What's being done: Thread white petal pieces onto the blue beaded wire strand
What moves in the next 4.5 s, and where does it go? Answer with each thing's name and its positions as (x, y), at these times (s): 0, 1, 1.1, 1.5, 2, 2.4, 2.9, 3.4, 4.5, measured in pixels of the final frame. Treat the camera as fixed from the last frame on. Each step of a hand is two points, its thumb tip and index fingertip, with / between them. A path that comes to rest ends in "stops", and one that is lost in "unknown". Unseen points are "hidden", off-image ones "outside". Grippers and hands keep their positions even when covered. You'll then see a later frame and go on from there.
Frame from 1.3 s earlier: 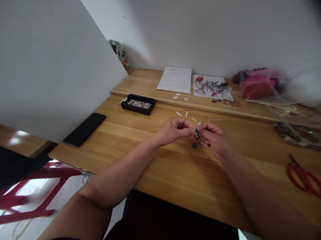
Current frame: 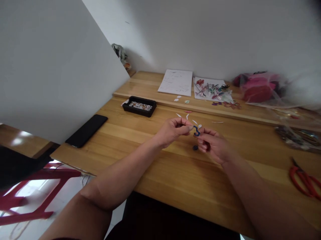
blue beaded wire strand: (197, 131) (193, 126) (193, 125) (194, 125) (194, 126) (192, 126) (194, 131) (194, 131) (195, 133)
left hand: (195, 128)/(191, 128) (190, 122)/(186, 123) (190, 122)/(186, 123) (191, 122)/(188, 123) (191, 123)/(188, 125) (190, 123)/(187, 124) (193, 129)/(191, 128) (193, 129)/(190, 129) (194, 130)/(192, 132)
right hand: (195, 135)/(200, 137) (187, 140)/(190, 144) (187, 140)/(190, 145) (187, 142)/(188, 146) (188, 143)/(188, 146) (195, 133)/(195, 129) (194, 130)/(194, 133) (193, 130)/(196, 135) (196, 136)/(198, 133)

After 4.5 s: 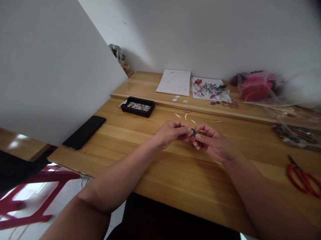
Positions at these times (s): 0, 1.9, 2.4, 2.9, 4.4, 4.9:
blue beaded wire strand: (194, 133) (188, 124) (189, 123) (189, 123) (187, 126) (190, 134)
left hand: (192, 130)/(190, 131) (188, 121)/(185, 123) (186, 119)/(184, 122) (188, 118)/(184, 122) (186, 124)/(186, 123) (188, 130)/(187, 132)

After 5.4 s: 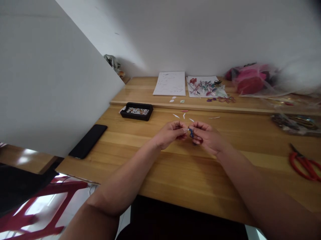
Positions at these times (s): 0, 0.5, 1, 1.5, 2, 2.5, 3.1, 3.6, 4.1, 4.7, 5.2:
blue beaded wire strand: (191, 133) (189, 126) (186, 125) (192, 132) (194, 132) (189, 125) (187, 125) (191, 132) (190, 135) (189, 137) (189, 138)
left hand: (191, 129)/(186, 130) (186, 122)/(183, 125) (185, 122)/(182, 123) (191, 128)/(188, 130) (192, 128)/(188, 130) (187, 120)/(184, 123) (185, 120)/(182, 122) (191, 128)/(187, 130) (190, 130)/(186, 132) (189, 134)/(188, 134) (187, 135)/(188, 135)
right hand: (189, 127)/(192, 129) (187, 130)/(189, 130) (187, 128)/(189, 131) (194, 126)/(193, 127) (191, 127)/(194, 128) (188, 130)/(192, 131) (187, 128)/(191, 132) (192, 125)/(193, 128) (192, 129)/(193, 131) (193, 133)/(191, 135) (194, 135)/(192, 137)

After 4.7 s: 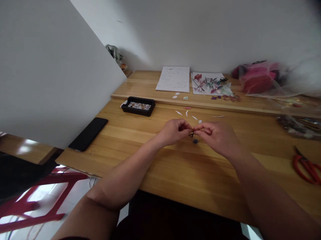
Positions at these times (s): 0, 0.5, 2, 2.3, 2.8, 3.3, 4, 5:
blue beaded wire strand: (192, 135) (191, 136) (194, 134) (196, 134) (195, 136) (196, 136) (197, 133) (199, 130)
left hand: (192, 131)/(191, 132) (189, 133)/(190, 133) (190, 123)/(188, 126) (191, 124)/(188, 126) (189, 130)/(187, 132) (188, 128)/(189, 131) (188, 128)/(188, 130) (192, 126)/(191, 128)
right hand: (196, 131)/(194, 133) (197, 132)/(195, 134) (195, 132)/(197, 133) (196, 130)/(198, 133) (195, 133)/(197, 135) (195, 133)/(197, 134) (195, 127)/(197, 131) (196, 122)/(201, 126)

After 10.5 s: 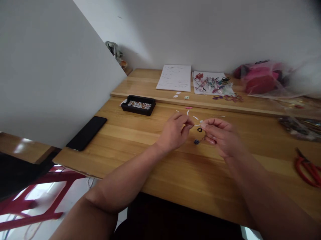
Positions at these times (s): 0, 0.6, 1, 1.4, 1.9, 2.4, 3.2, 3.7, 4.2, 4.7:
blue beaded wire strand: (200, 130) (198, 132) (199, 131) (200, 130) (198, 132) (198, 130) (204, 122) (205, 122) (203, 122) (201, 124)
left hand: (190, 124)/(192, 127) (193, 123)/(195, 127) (194, 126)/(195, 127) (196, 127)/(195, 129) (198, 128)/(195, 130) (198, 126)/(195, 127) (198, 127)/(201, 127) (199, 129)/(200, 129) (200, 125)/(200, 123) (198, 121)/(190, 127)
right hand: (199, 124)/(204, 126) (198, 127)/(204, 128) (200, 126)/(204, 127) (198, 124)/(204, 126) (196, 125)/(201, 128) (196, 123)/(200, 127) (209, 130)/(205, 129) (210, 132)/(205, 131) (209, 130)/(204, 131) (206, 130)/(203, 130)

